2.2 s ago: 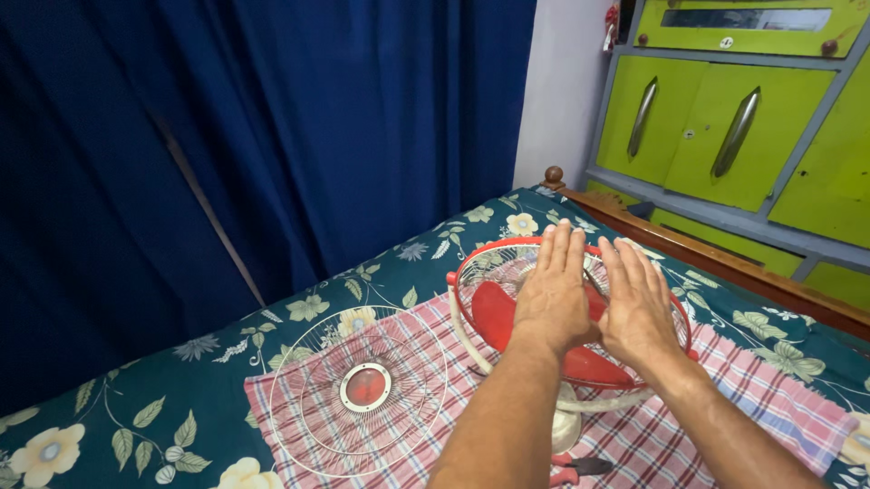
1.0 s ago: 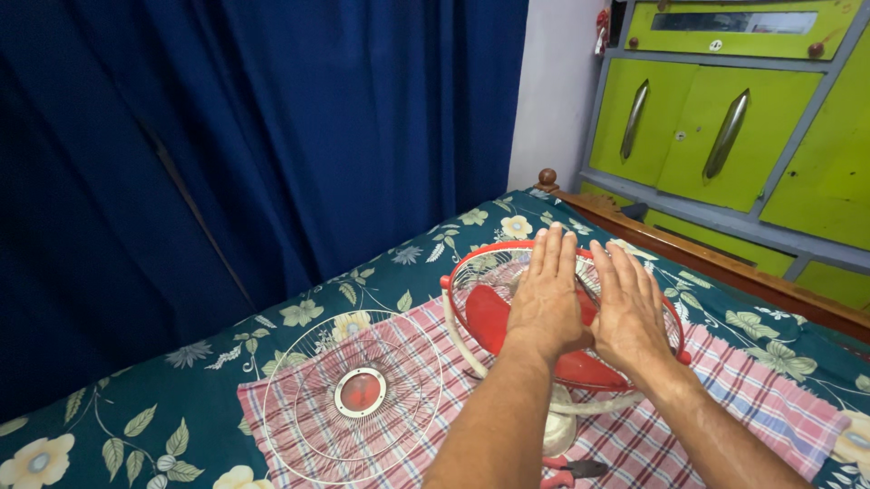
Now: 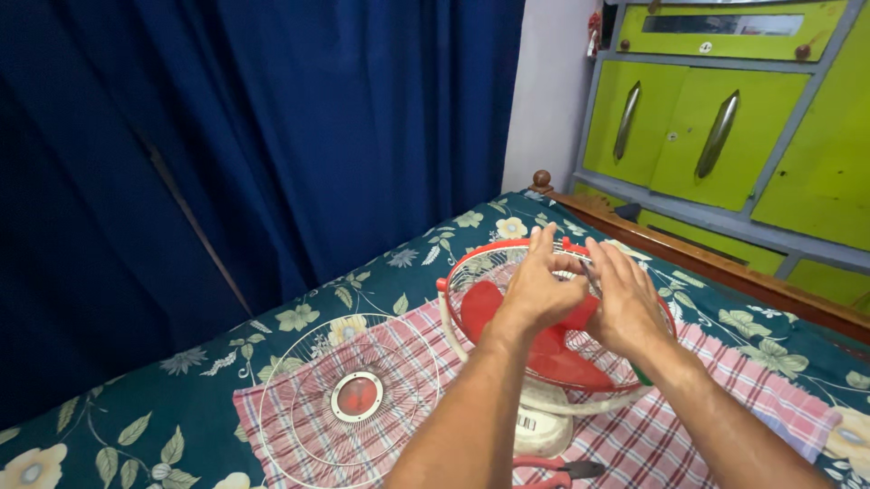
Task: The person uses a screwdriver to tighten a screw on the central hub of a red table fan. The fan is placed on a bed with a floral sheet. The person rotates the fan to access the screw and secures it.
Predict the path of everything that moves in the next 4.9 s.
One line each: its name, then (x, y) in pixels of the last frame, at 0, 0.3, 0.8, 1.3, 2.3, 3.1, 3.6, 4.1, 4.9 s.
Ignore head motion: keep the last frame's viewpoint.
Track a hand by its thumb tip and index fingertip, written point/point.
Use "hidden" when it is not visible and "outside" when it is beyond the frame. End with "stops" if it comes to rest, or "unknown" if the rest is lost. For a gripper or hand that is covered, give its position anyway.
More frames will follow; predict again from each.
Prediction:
green-handled screwdriver: (614, 326) (592, 290) (598, 298) (622, 307) (578, 283) (559, 277) (564, 278) (552, 277) (557, 283)
red three-blade fan propeller: (538, 340) (538, 340) (538, 340) (548, 336) (546, 323) (542, 320) (545, 321) stops
left hand: (584, 279)/(579, 256) (592, 269)/(578, 277) (573, 239)/(575, 254) (564, 316)/(539, 278) (559, 314)/(544, 290) (554, 321)/(547, 311) (545, 325)/(544, 311) (538, 319)/(539, 313) (535, 321)/(536, 310)
right hand: (598, 313)/(594, 242) (601, 300)/(588, 238) (589, 316)/(597, 286) (631, 319)/(638, 296) (581, 265)/(601, 252) (556, 258)/(571, 252) (558, 262)/(569, 230) (545, 267)/(548, 226) (552, 268)/(565, 238)

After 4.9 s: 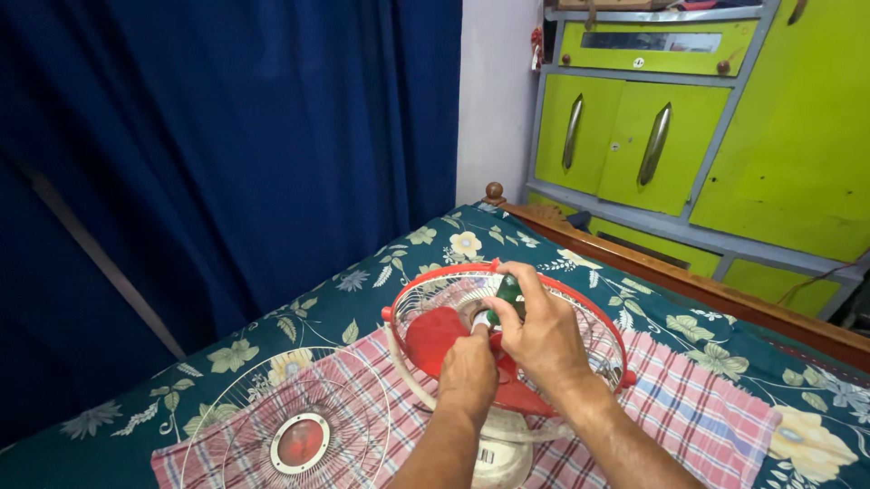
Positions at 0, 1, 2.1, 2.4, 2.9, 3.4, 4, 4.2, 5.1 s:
left hand: (481, 350)/(483, 337) (487, 359)/(483, 343) (486, 353)/(482, 345) (489, 359)/(482, 347) (489, 354)/(484, 347) (491, 361)/(483, 349) stops
right hand: (488, 299)/(500, 267) (493, 303)/(502, 265) (486, 305)/(510, 289) (495, 305)/(504, 288) (490, 302)/(502, 271) (490, 306)/(502, 246) stops

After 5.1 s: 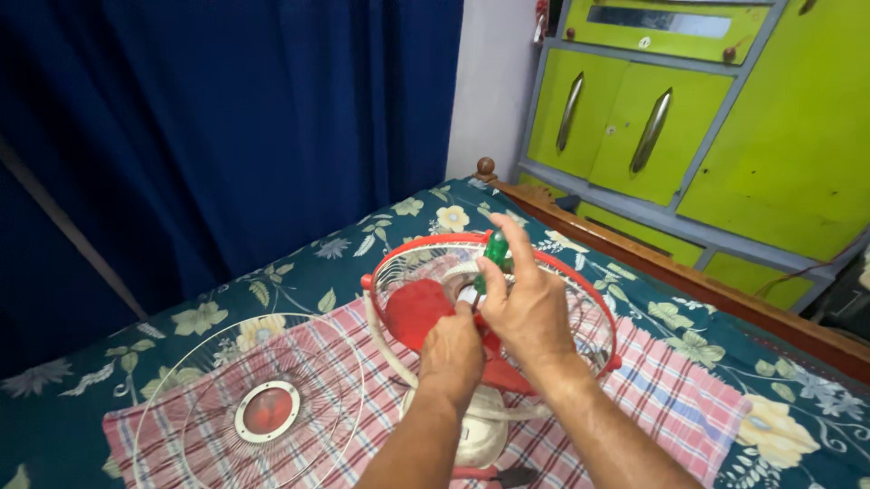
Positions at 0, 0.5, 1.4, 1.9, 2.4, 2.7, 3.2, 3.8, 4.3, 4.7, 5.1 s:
green-handled screwdriver: (484, 278) (489, 288) (486, 294) (488, 292) (477, 291) (491, 294) (511, 287) (535, 289) stops
left hand: (468, 334)/(465, 315) (467, 335)/(464, 320) (473, 334)/(465, 321) (477, 342)/(466, 321) (471, 333)/(468, 320) (470, 334)/(473, 324) (481, 342)/(474, 322) (457, 306)/(437, 318) (455, 309)/(452, 331) (459, 310)/(453, 307) (477, 327)/(472, 304)
right hand: (480, 261)/(496, 212) (492, 267)/(508, 225) (487, 270)/(504, 236) (490, 273)/(506, 227) (477, 277)/(489, 243) (493, 273)/(515, 248) (516, 271)/(544, 250) (547, 274)/(575, 258) (551, 271)/(579, 255) (545, 268)/(571, 251) (541, 267)/(567, 249)

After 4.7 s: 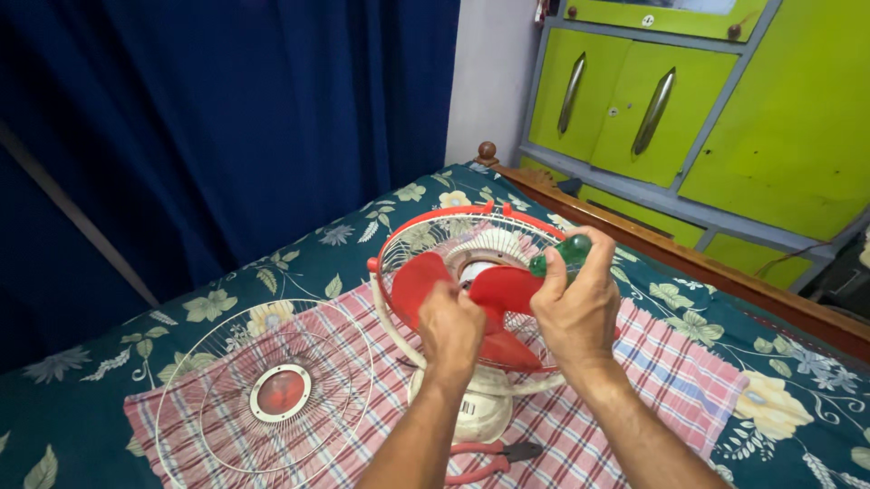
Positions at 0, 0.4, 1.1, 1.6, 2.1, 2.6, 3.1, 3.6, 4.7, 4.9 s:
green-handled screwdriver: (540, 265) (537, 266) (518, 265) (518, 266) (528, 270) (525, 271) (529, 266) (531, 272) (544, 264) (539, 270)
left hand: (465, 293)/(459, 290) (483, 308)/(479, 286) (461, 310)/(464, 303) (475, 321)/(469, 303) (482, 326)/(470, 305) (475, 316)/(483, 298) (500, 316)/(475, 310) (496, 315)/(479, 304) (511, 304)/(516, 289) (490, 303)/(470, 278)
right hand: (551, 248)/(576, 231) (547, 248)/(573, 230) (530, 246)/(555, 224) (531, 245)/(558, 224) (541, 250)/(569, 229) (537, 251)/(563, 232) (543, 248)/(570, 231) (544, 253)/(572, 236) (556, 250)/(582, 238) (549, 252)/(575, 237)

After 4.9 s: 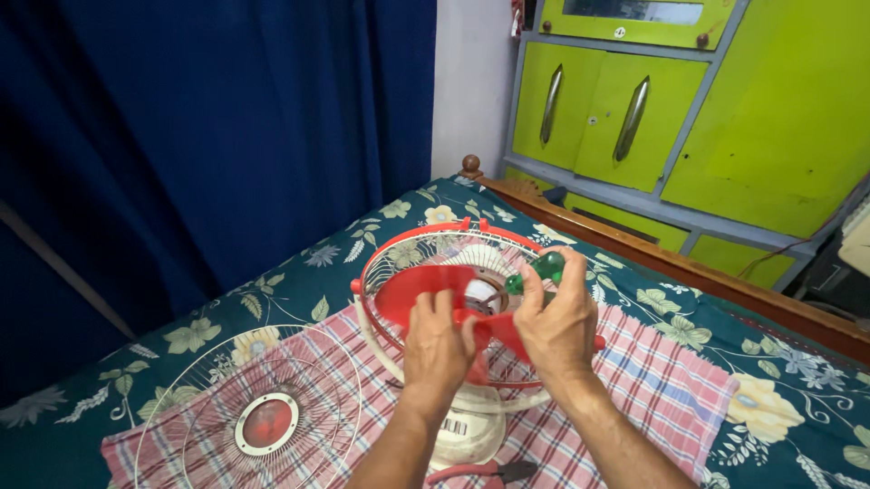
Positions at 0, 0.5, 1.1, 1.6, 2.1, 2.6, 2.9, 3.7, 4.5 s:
green-handled screwdriver: (515, 284) (504, 280) (505, 284) (506, 285) (507, 286) (509, 290) (508, 289) (506, 276) (528, 272)
left hand: (472, 318)/(450, 294) (494, 337)/(490, 300) (477, 332)/(465, 311) (476, 331)/(469, 320) (486, 328)/(470, 321) (486, 327)/(471, 318) (485, 329)/(471, 318) (475, 311)/(424, 251) (479, 298)/(456, 263)
right hand: (524, 266)/(549, 251) (516, 265)/(541, 250) (515, 269)/(538, 251) (516, 270)/(539, 252) (515, 270)/(540, 252) (516, 275)/(539, 259) (516, 274)/(539, 258) (522, 266)/(540, 249) (552, 254)/(574, 243)

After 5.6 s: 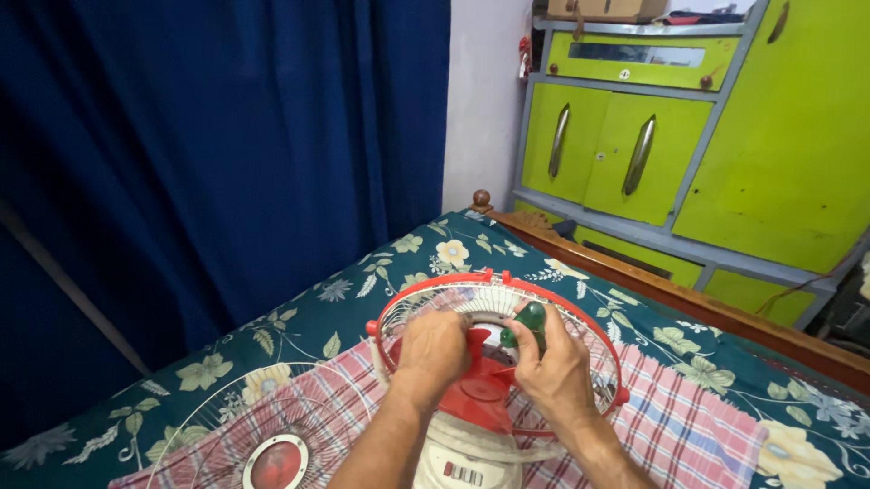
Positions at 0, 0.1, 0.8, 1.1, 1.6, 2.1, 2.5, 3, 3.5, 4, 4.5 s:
green-handled screwdriver: (510, 336) (510, 334) (505, 339) (498, 338) (494, 339) (499, 336) (503, 324) (497, 328) (496, 326) (496, 319) (498, 327)
left hand: (466, 338)/(467, 334) (467, 339)/(467, 334) (465, 346)/(472, 346) (467, 344)/(472, 344) (474, 347)/(475, 342) (501, 370)/(475, 348) (491, 345)/(479, 337) (481, 346)/(469, 342) (486, 348)/(470, 343) (490, 339)/(478, 335) (481, 343)/(473, 340)
right hand: (515, 323)/(522, 313) (517, 323)/(522, 310) (510, 325)/(512, 318) (496, 324)/(501, 321) (486, 333)/(488, 338) (492, 341)/(488, 332) (487, 328)/(505, 311) (485, 334)/(503, 323) (485, 330)/(504, 312) (493, 322)/(487, 312) (492, 323)/(493, 322)

